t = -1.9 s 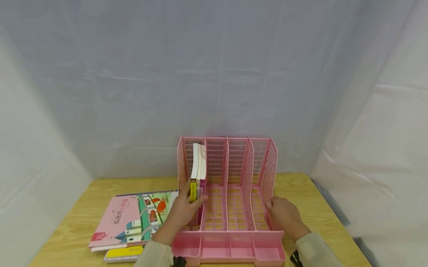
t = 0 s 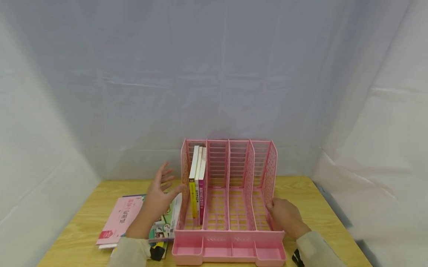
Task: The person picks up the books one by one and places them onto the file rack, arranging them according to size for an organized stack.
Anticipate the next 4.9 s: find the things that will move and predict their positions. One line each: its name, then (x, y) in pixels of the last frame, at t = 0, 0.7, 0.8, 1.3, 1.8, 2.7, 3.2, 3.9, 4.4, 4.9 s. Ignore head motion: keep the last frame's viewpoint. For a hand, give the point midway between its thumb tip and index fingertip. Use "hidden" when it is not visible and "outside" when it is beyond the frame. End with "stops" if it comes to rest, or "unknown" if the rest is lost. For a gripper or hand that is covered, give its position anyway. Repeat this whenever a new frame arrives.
pink picture book: (129, 219) (129, 219) (129, 219) (141, 217) (141, 216) (139, 216) (138, 217) (132, 218) (128, 218) (128, 218)
left hand: (171, 171) (142, 183) (138, 188) (116, 212) (119, 219) unknown

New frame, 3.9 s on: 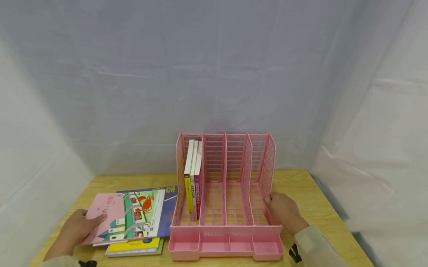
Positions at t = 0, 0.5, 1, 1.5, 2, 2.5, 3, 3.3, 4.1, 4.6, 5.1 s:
pink picture book: (124, 217) (120, 217) (120, 218) (117, 216) (105, 200) (121, 190) (134, 187) (136, 188) (137, 189) (138, 190) (142, 189)
left hand: (95, 214) (90, 216) (87, 230) (86, 224) (74, 195) (101, 181) (129, 192) (131, 193) (133, 193) (133, 192) (136, 192)

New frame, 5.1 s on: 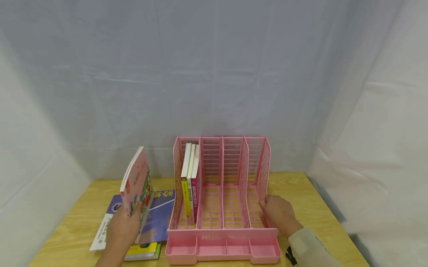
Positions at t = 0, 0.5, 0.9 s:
pink picture book: (138, 191) (111, 177) (134, 191)
left hand: (134, 196) (116, 182) (141, 189)

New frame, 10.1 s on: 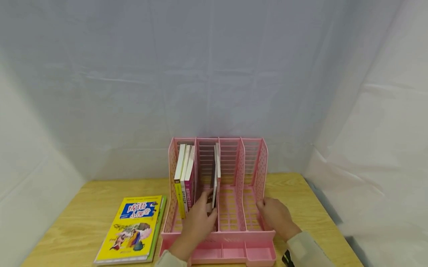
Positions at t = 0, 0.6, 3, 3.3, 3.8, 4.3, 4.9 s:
purple and white magazine: (215, 182) (214, 182) (205, 186) stops
yellow book with blue title panel: (131, 228) (131, 228) (123, 229) (121, 229) (103, 188) (117, 205) (122, 202)
left hand: (210, 195) (209, 201) (110, 223) (108, 224) (100, 194) (113, 204) (118, 204)

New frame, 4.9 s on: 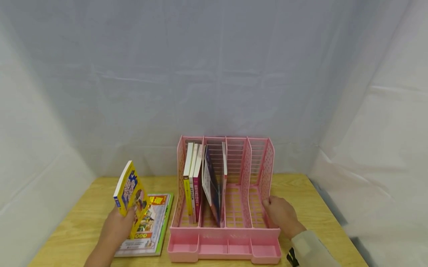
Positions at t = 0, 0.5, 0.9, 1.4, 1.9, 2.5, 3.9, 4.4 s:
yellow book with blue title panel: (132, 197) (132, 198) (130, 198) (130, 198) (131, 199) (131, 197) (141, 184) (153, 194)
left hand: (128, 199) (128, 199) (127, 201) (127, 200) (127, 201) (127, 200) (140, 192) (154, 187)

